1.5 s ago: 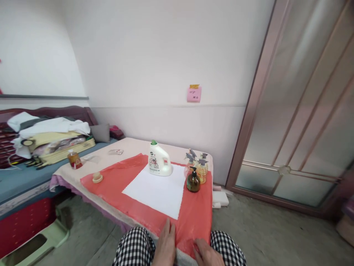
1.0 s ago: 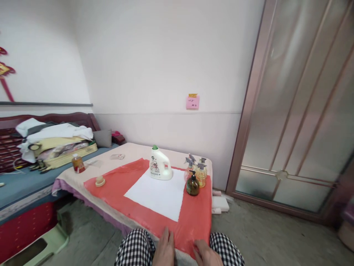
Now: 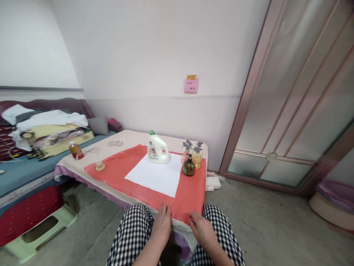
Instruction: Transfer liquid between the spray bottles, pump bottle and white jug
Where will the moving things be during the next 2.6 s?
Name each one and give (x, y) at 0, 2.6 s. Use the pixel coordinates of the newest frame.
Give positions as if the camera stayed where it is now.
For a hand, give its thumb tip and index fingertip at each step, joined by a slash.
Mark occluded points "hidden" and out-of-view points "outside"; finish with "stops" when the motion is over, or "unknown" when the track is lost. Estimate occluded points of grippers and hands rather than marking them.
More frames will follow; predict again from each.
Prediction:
right hand: (191, 218)/(190, 218) (171, 165)/(170, 164)

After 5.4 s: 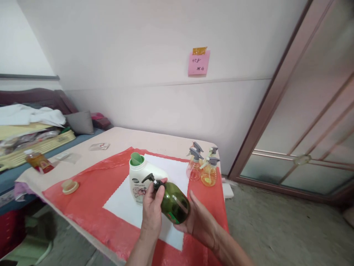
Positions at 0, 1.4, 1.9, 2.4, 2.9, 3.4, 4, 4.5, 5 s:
black pump head with tube: (153, 182) (145, 185) (144, 185) (144, 186) (142, 185) (143, 185) (147, 185) (144, 187) (143, 186)
left hand: (162, 186)/(164, 181) (152, 184)/(157, 183) (151, 183)/(156, 184) (153, 184)/(157, 182) (149, 183)/(155, 183) (151, 183)/(156, 183) (153, 183)/(159, 181) (146, 183)/(155, 182) (146, 183)/(154, 184)
right hand: (187, 191)/(173, 197) (182, 196)/(166, 202) (181, 201)/(171, 196) (182, 193)/(166, 202) (182, 199)/(171, 194) (181, 197)/(169, 198) (182, 192)/(164, 206) (182, 212)/(180, 192) (183, 210)/(177, 192)

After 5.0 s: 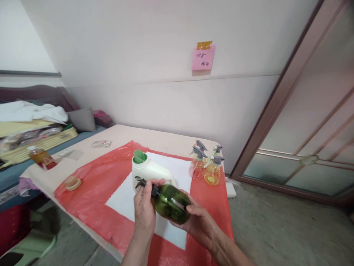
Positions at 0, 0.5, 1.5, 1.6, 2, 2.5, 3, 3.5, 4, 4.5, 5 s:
green pump bottle: (172, 204) (171, 205) (162, 154) (161, 152) (151, 144) (139, 141) (136, 141) (154, 141) (198, 190) (182, 206) (188, 199)
black pump head with tube: (146, 185) (143, 185) (114, 191) (114, 190) (115, 189) (112, 190) (112, 190) (116, 189) (129, 190) (140, 194) (132, 196)
left hand: (149, 182)/(157, 182) (146, 181)/(154, 182) (107, 184)/(118, 185) (107, 184)/(118, 185) (107, 183)/(119, 183) (104, 183)/(116, 183) (104, 184)/(117, 184) (109, 182)/(119, 183) (122, 182)/(132, 184) (132, 187)/(141, 186) (124, 191)/(135, 188)
right hand: (186, 210)/(180, 190) (186, 201)/(176, 193) (173, 149)/(169, 142) (170, 147)/(166, 140) (149, 139)/(152, 127) (134, 136)/(136, 124) (132, 136)/(137, 124) (159, 138)/(167, 122) (209, 183)/(201, 182) (199, 194)/(190, 190) (204, 192)/(196, 191)

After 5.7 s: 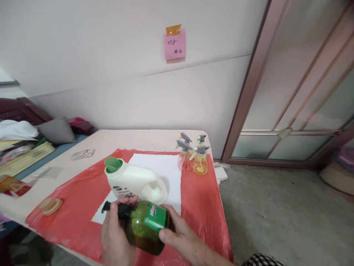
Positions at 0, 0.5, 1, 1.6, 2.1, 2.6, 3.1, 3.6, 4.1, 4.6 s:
green pump bottle: (147, 225) (151, 223) (146, 226) (146, 223) (145, 224) (145, 224) (148, 222) (148, 227) (149, 226) (140, 229)
black pump head with tube: (116, 209) (118, 203) (114, 203) (113, 205) (112, 204) (111, 205) (117, 203) stops
left hand: (115, 201)/(127, 199) (127, 200)/(132, 199) (126, 200)/(132, 200) (126, 200)/(131, 198) (126, 201)/(132, 200) (124, 201)/(131, 198) (117, 202)/(132, 198) stops
right hand: (162, 232)/(155, 208) (156, 258)/(159, 202) (169, 212)/(156, 210) (168, 209)/(155, 208) (163, 223)/(158, 202) (160, 240)/(164, 195) (171, 201)/(155, 203) (170, 201)/(152, 211) (171, 204)/(152, 223) (164, 217)/(152, 206)

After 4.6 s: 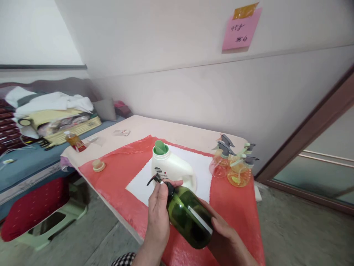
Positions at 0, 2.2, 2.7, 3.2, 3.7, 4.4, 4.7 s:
green pump bottle: (190, 216) (152, 144) stops
black pump head with tube: (161, 182) (149, 134) stops
yellow ribbed spray bottle: (240, 174) (240, 174) (240, 174) (240, 174) (216, 207) (194, 217) (189, 208)
grey and green spray trigger head: (248, 160) (248, 160) (248, 160) (248, 160) (182, 177) (154, 185) (147, 186)

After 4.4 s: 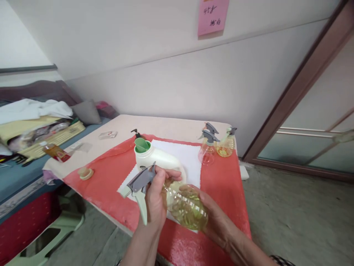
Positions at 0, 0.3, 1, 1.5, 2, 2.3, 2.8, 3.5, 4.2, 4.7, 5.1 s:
yellow ribbed spray bottle: (185, 206) (180, 199) (182, 197) (190, 188) (196, 159) (181, 139) (165, 126) (175, 131) (202, 173) (183, 186) (183, 195)
grey and green spray trigger head: (140, 184) (132, 186) (134, 193) (109, 187) (95, 186) (105, 180) (116, 176) (112, 179) (102, 185) (130, 189) (133, 197)
left hand: (162, 169)/(168, 178) (154, 169)/(160, 177) (151, 172)/(161, 178) (115, 166)/(128, 173) (91, 169)/(107, 172) (100, 165)/(114, 169) (105, 163)/(118, 169) (100, 166)/(114, 170) (105, 167)/(120, 171) (135, 171)/(152, 168) (149, 175)/(158, 183)
right hand: (197, 194)/(183, 188) (200, 184)/(179, 187) (198, 190)/(182, 184) (204, 195)/(196, 176) (201, 157)/(196, 147) (177, 130)/(175, 126) (139, 119)/(149, 111) (159, 123)/(167, 116) (212, 165)/(203, 160) (199, 190)/(192, 174) (202, 183)/(183, 194)

